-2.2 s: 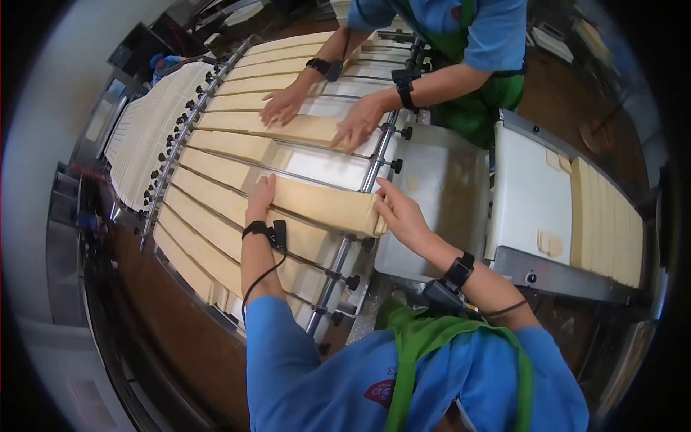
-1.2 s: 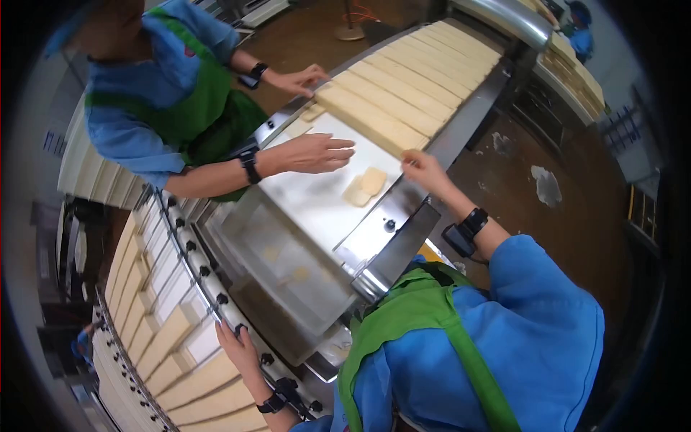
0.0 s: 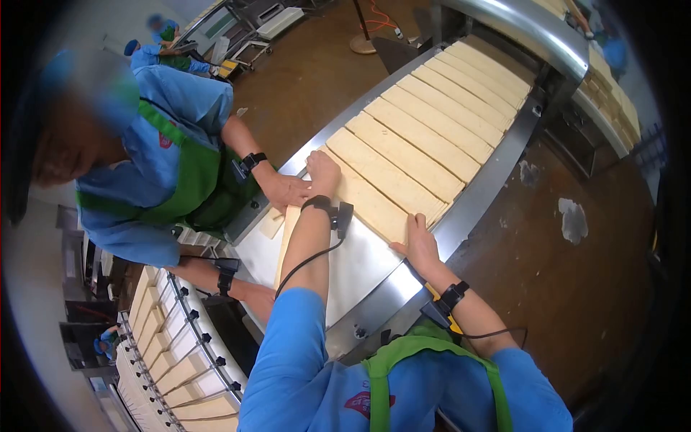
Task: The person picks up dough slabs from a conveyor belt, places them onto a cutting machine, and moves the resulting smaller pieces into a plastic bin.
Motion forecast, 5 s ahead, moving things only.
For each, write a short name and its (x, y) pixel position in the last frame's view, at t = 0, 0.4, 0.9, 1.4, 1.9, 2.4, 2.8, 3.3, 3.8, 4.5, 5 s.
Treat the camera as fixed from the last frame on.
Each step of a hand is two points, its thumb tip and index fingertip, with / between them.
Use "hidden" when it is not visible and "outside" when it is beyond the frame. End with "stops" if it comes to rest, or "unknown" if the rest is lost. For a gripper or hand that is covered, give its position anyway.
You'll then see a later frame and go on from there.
long dough slab: (369, 203) (347, 221) (263, 324) (213, 378) (200, 388) (190, 392) stops
long dough slab: hidden hidden hidden hidden (377, 190) (377, 190) (377, 190) (374, 188) (370, 193) (239, 360) outside
small dough piece: hidden hidden hidden (214, 376) (216, 377) (265, 349) hidden hidden hidden hidden hidden
left hand: (333, 160)/(322, 154) (305, 197)/(292, 191) (230, 332)/(225, 335) (192, 379)/(196, 378) (188, 391)/(185, 391) (206, 387)/(197, 380) (256, 337)/(243, 321) (341, 171)/(334, 158) (329, 172)/(318, 163) (210, 367)/(208, 369) outside
right hand: (394, 245)/(411, 220) (388, 257)/(397, 228) (322, 304)/(301, 277) (209, 373)/(199, 362) (216, 375)/(203, 365) (275, 350)/(269, 331) (411, 247)/(427, 227) (404, 232)/(422, 213) (404, 235)/(419, 213) (299, 333)/(272, 306) outside

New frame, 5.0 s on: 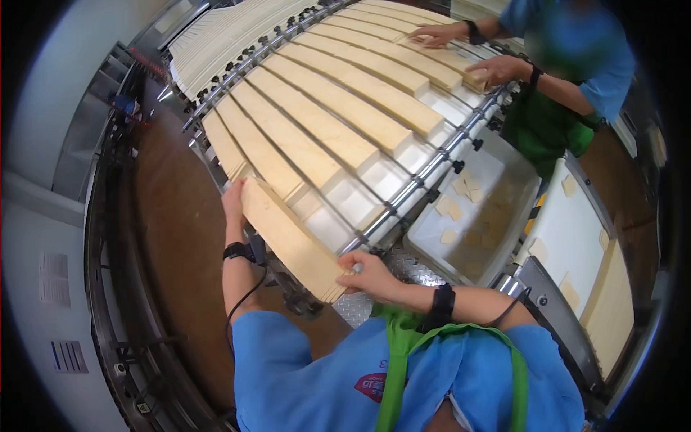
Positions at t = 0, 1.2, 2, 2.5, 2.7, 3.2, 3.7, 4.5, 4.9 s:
long dough slab: (292, 238) (275, 221) (281, 206) stops
long dough slab: hidden hidden hidden (602, 287) (602, 287) (602, 287) (601, 276) (597, 271) (572, 243)
small dough piece: (339, 283) (363, 262) hidden hidden hidden hidden hidden hidden hidden
small dough piece: hidden (372, 216) (340, 237) hidden hidden hidden hidden hidden hidden
left hand: (239, 180)/(247, 182) (265, 179)/(255, 169) (329, 246)/(325, 240) (299, 264)/(293, 260) (298, 261)/(284, 249) (371, 217)/(367, 198) (580, 240)/(584, 231) (599, 237)/(601, 223) (560, 215)/(554, 199)
right hand: (340, 279)/(340, 263) (377, 259)/(355, 236) (501, 260)/(503, 249) (497, 263)/(497, 253) (499, 264)/(498, 254) (550, 274)/(551, 265) (581, 311)/(589, 319) (581, 308)/(591, 310) (574, 284)/(591, 269)

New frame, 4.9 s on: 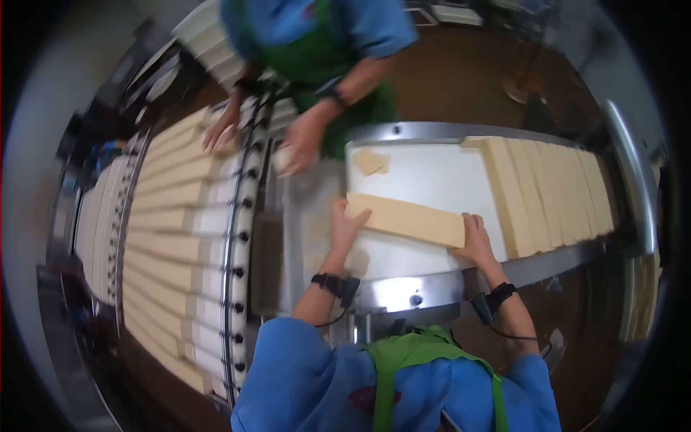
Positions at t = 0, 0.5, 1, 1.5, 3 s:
long dough slab: (407, 220) (212, 357) (200, 377) (193, 373) (192, 364)
left hand: (367, 211)/(348, 203) (167, 337)/(171, 333) (182, 353)/(177, 349) (226, 391)/(211, 385) (229, 382)/(200, 373)
right hand: (454, 247)/(465, 213) (260, 361)/(254, 348) (232, 390)/(231, 383) (232, 381)/(221, 370) (346, 285)/(343, 276)

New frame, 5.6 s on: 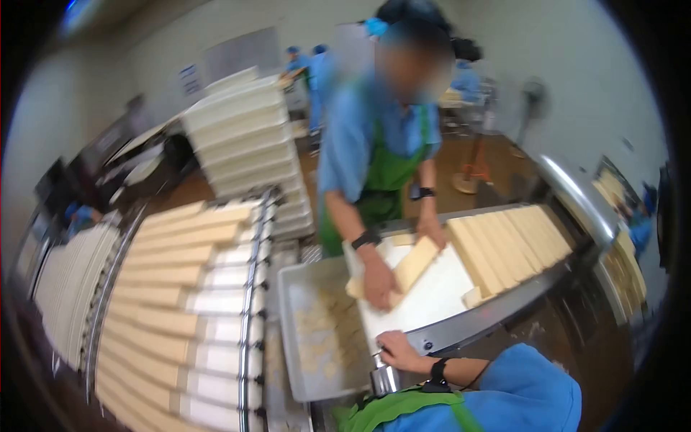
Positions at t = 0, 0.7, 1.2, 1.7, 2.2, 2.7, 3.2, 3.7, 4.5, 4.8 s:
long dough slab: (151, 419) outside outside outside outside outside outside (182, 429) hidden hidden
right hand: (384, 354)/(380, 343) (381, 360)/(371, 351) (378, 360)/(372, 356) (378, 360)/(372, 356) (379, 360)/(373, 356) (378, 360)/(373, 356) (377, 360)/(372, 356) (377, 359)/(372, 354) (416, 331)/(419, 318) (464, 305)/(491, 295)

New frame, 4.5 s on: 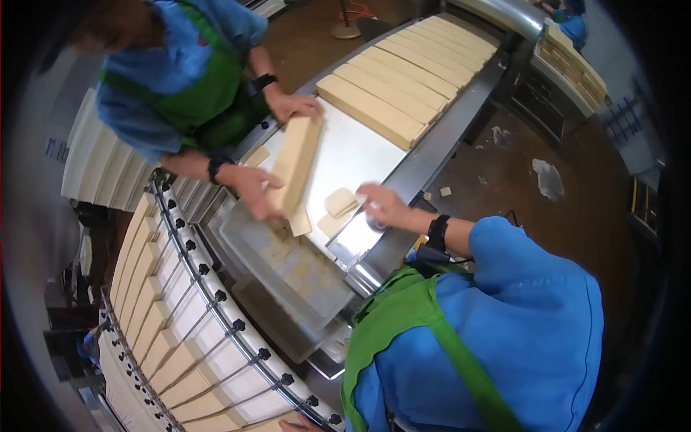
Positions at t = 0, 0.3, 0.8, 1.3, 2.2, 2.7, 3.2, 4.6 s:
long dough slab: (365, 112) (370, 111) (368, 99) (370, 105) (254, 283) (272, 408) (247, 418) (229, 419)
long dough slab: hidden hidden hidden hidden hidden hidden (346, 147) (376, 82)
small dough piece: hidden hidden hidden hidden hidden (293, 402) (279, 382) hidden
left hand: (290, 414)/(278, 416) (289, 410)/(276, 414) (299, 238)/(286, 223) (331, 93)/(321, 84) (221, 311)/(212, 320) (238, 413)/(239, 413) (285, 402)/(280, 400) (339, 89)/(327, 82)
right hand: (365, 207)/(359, 193) (405, 146)/(431, 122) (401, 147)/(418, 123) (399, 148)/(411, 128) (319, 244)/(285, 211) (283, 398)/(271, 397) (275, 376)/(255, 373) (405, 135)/(413, 114)

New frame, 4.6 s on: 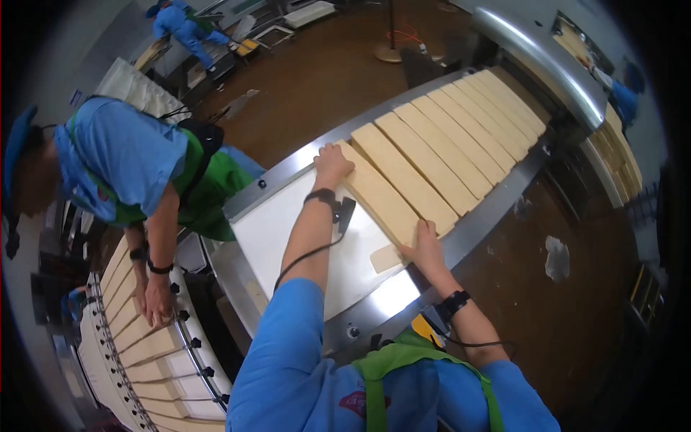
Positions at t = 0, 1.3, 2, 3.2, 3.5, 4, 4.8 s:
long dough slab: (380, 197) (207, 412) (186, 410) stops
long dough slab: (404, 178) (404, 178) (404, 178) (362, 214) (322, 261) (200, 384) (172, 403)
small dough piece: hidden (223, 414) (272, 343) hidden hidden hidden hidden
left hand: (346, 166)/(336, 151) (187, 401)/(175, 400) (220, 411)/(203, 402) (321, 185)/(309, 174) (287, 269)/(265, 261) (168, 378)/(173, 375) (194, 387)/(189, 383)
right hand: (402, 248)/(420, 225) (216, 412)/(201, 403) (303, 309)/(304, 292) (397, 259)/(411, 231) (383, 264)/(374, 227) (228, 367)/(213, 344) (206, 382)/(195, 371)

